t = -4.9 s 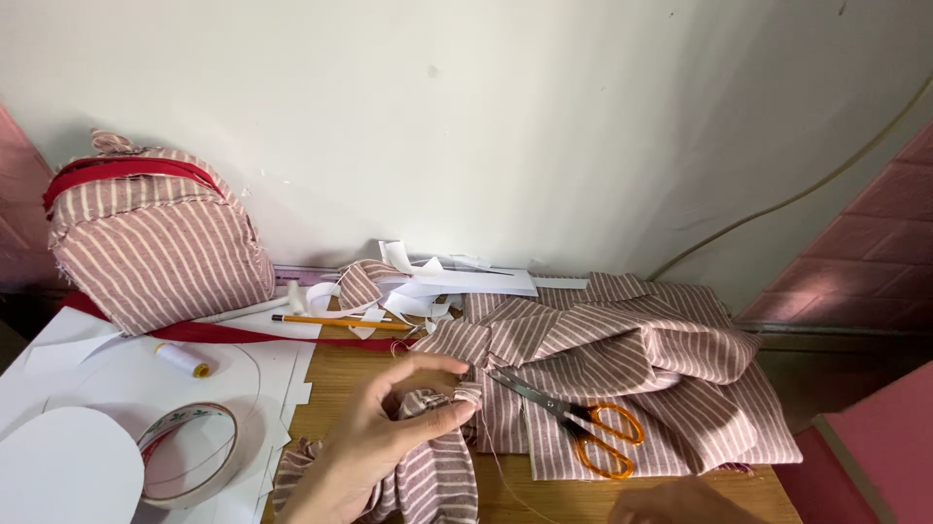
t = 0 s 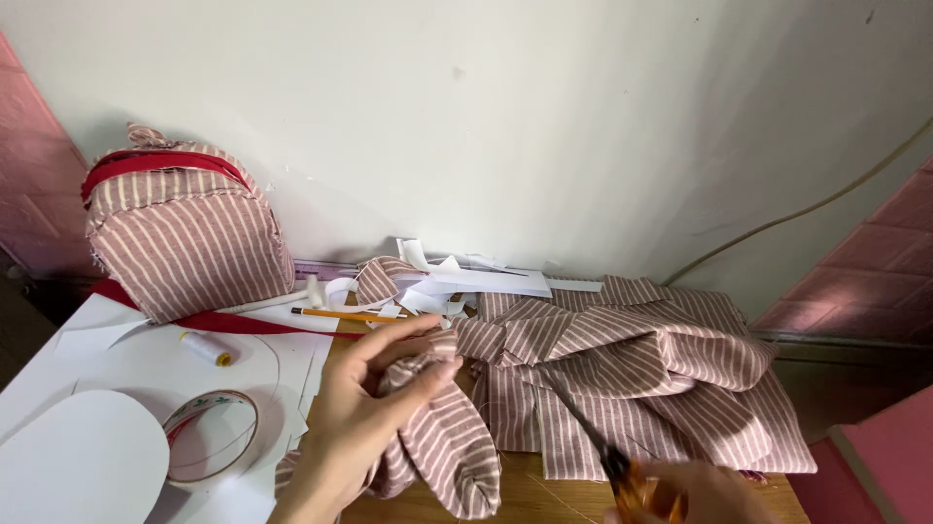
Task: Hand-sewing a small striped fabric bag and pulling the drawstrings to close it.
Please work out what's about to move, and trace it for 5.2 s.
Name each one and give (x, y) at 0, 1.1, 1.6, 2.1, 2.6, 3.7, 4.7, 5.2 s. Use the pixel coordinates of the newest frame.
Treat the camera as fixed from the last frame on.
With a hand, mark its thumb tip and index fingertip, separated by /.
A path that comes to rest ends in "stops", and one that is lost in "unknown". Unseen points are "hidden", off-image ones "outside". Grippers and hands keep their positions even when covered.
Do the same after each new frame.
small striped fabric drawstring bag: (434, 434) (442, 429) (452, 426) (460, 431) (469, 427) (459, 400) (474, 368) (479, 393)
orange-handled scissors: (618, 466) (590, 457) stops
left hand: (445, 378)/(441, 322) (422, 345)/(404, 348) (424, 345)/(411, 398) (431, 357)/(440, 369) (437, 353)/(416, 412) (417, 364)/(419, 384) (344, 338)/(470, 368) (460, 441)/(453, 386)
right hand: outside/(617, 500) (488, 403)/(483, 441) (497, 397)/(491, 418) (483, 413)/(468, 401) (498, 414)/(495, 422) (522, 394)/(515, 370) (552, 427)/(546, 397) (575, 360)/(560, 357)

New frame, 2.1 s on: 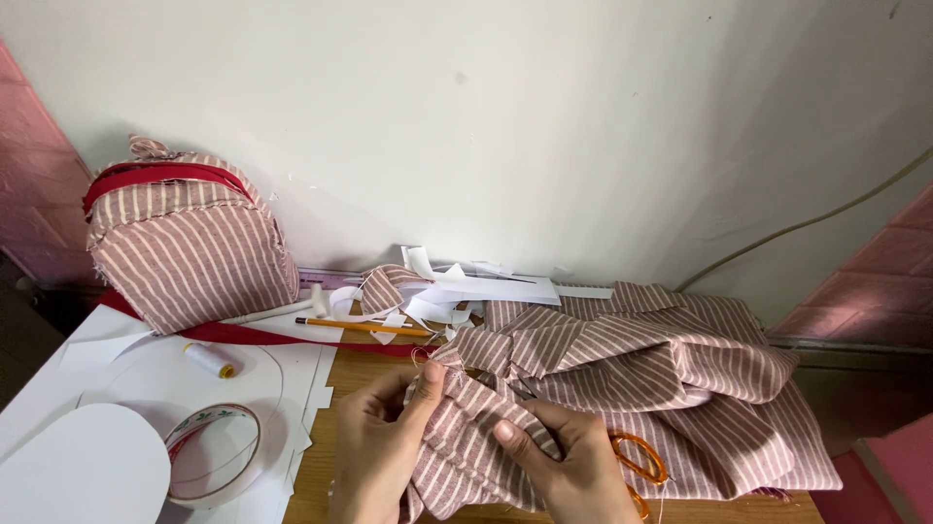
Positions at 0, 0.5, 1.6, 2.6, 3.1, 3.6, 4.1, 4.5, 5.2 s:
small striped fabric drawstring bag: (469, 448) (478, 445) (468, 416) (483, 385) (489, 409) (490, 407) (468, 429) (482, 481) (397, 504)
left hand: (440, 371)/(449, 383) (446, 367)/(424, 429) (424, 379)/(427, 399) (350, 353)/(479, 383) (469, 460)/(462, 400) (466, 404)/(464, 388) (413, 387)/(422, 400) (459, 294)/(501, 375) (497, 460)/(544, 437)
right hand: (493, 431)/(478, 417) (508, 431)/(506, 440) (534, 410)/(526, 384) (565, 451)/(559, 420) (589, 376)/(573, 371) (626, 393)/(604, 399) (607, 413)/(553, 344) (574, 340)/(516, 311) (467, 469)/(423, 457)

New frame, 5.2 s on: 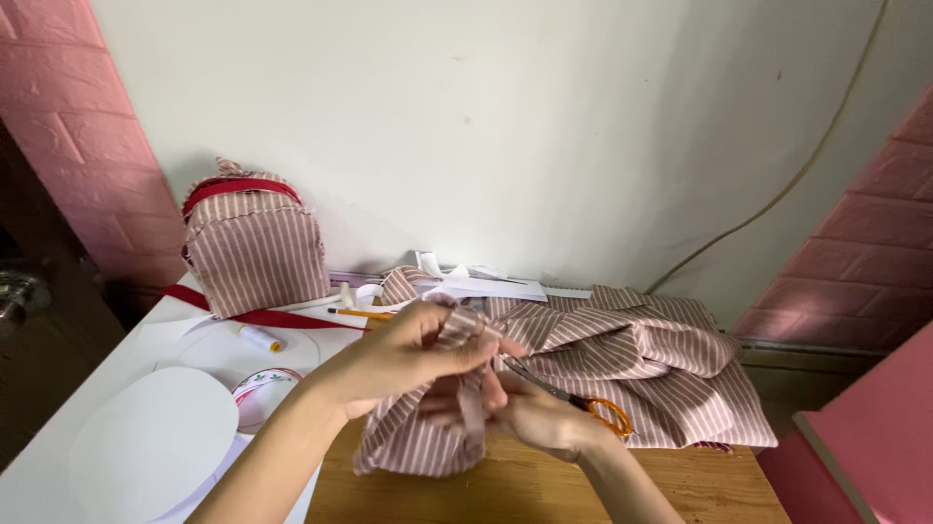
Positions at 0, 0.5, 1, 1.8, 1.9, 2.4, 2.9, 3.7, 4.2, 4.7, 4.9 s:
small striped fabric drawstring bag: (423, 415) (445, 385) (443, 384) (462, 401) (459, 415) (480, 399) (468, 387) (440, 418) (426, 415) (413, 398) (402, 408)
left hand: (495, 358)/(526, 355) (436, 428)/(467, 442) (469, 447)/(496, 456) (426, 399)/(432, 315) (445, 406)/(461, 320) (424, 375)/(419, 390) (371, 348)/(384, 353) (471, 274)/(482, 295) (421, 297)/(428, 316) (351, 279)/(356, 291) (361, 274)/(372, 278)
right hand: (471, 406)/(437, 401) (459, 403)/(440, 395) (474, 420)/(460, 419) (479, 446)/(468, 434) (483, 460)/(469, 443) (526, 415)/(512, 392) (529, 371)/(523, 387) (454, 328)/(450, 315) (443, 334)/(441, 332) (430, 336)/(425, 272) (431, 380)/(414, 307)

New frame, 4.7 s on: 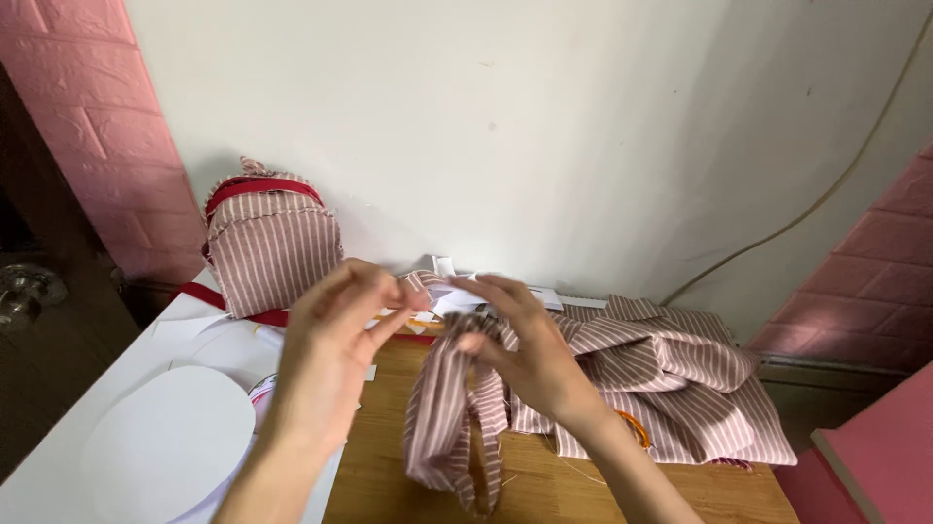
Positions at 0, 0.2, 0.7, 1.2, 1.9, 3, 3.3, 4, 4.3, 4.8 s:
small striped fabric drawstring bag: (449, 408) (439, 417) (476, 382) (487, 323) (529, 304) (542, 329) (564, 322) (602, 327) (609, 327) (702, 338)
left hand: (390, 284)/(393, 296) (401, 280)/(410, 283) (447, 320)/(434, 354) (461, 457)/(453, 460) (470, 410)/(477, 376) (507, 420)/(452, 349) (554, 415)/(464, 305) (465, 345)/(464, 330) (568, 403)/(501, 320) (452, 315)/(463, 312)
right hand: (461, 344)/(453, 278) (462, 389)/(445, 313) (465, 337)/(462, 285) (511, 274)/(511, 243) (579, 240)/(596, 212) (599, 246)/(611, 216) (594, 240)/(611, 209) (653, 224)/(666, 200) (653, 233)/(671, 205) (754, 248)/(764, 229)

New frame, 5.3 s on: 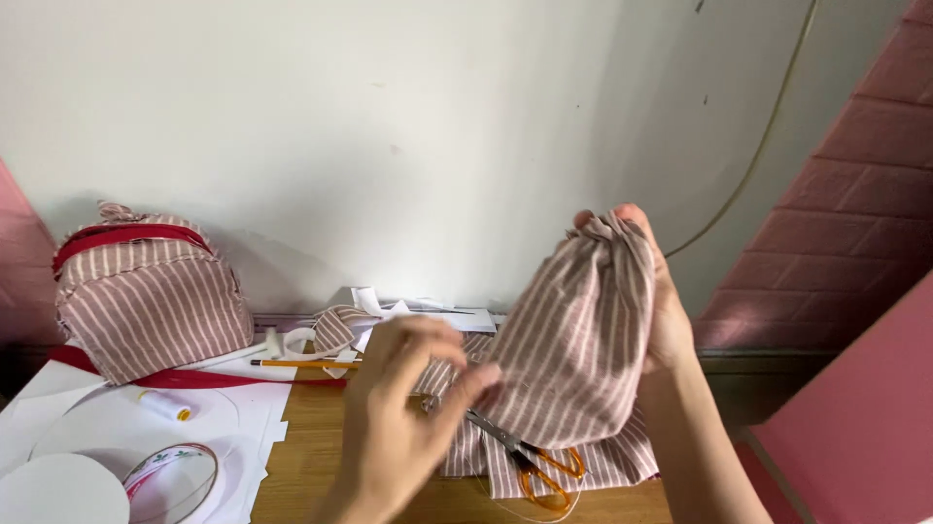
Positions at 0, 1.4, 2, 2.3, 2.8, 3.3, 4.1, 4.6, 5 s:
small striped fabric drawstring bag: (576, 342) (518, 360) (520, 333) (558, 325) (557, 329) (622, 388) (706, 482) (594, 395) (468, 376)
left hand: (490, 371)/(460, 366) (517, 440)/(479, 416) (497, 393)/(478, 383) (400, 318)/(389, 310) (517, 387)/(471, 338) (425, 356)/(424, 357) outside (421, 441)/(425, 441) (452, 408)/(405, 335)
right hand: (607, 228)/(614, 212) (559, 250)/(563, 224) (564, 240)/(563, 221) (593, 241)/(598, 219) (607, 243)/(615, 220) (698, 273)/(716, 250) (805, 354)/(811, 350) (676, 291)/(650, 275) (462, 308)/(476, 260)

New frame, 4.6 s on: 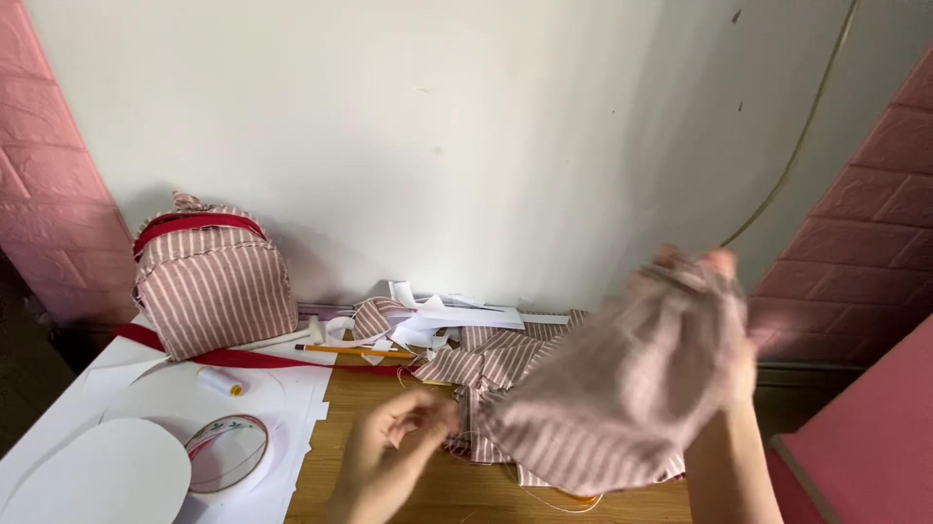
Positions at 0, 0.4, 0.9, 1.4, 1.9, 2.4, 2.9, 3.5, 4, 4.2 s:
small striped fabric drawstring bag: (627, 386) (509, 357) (451, 415) (477, 420) (447, 456) (448, 477) (404, 482) (392, 466) (433, 484) (435, 489)
left hand: (458, 422)/(461, 423) (495, 384)/(449, 318) (463, 368)/(430, 336) (466, 375)/(468, 364) (466, 418)/(444, 417) (477, 438)/(466, 435) (448, 416)/(452, 419) (424, 423)/(428, 407) (441, 431)/(417, 412) (446, 438)/(435, 422)
right hand: (712, 286)/(685, 271) (505, 293)/(520, 249) (529, 332)/(536, 300) (492, 381)/(488, 373) (534, 388)/(521, 365) (543, 434)/(562, 395) (592, 345)/(583, 356) (617, 420)/(632, 370) (554, 351)/(561, 355) (536, 339)/(545, 347)

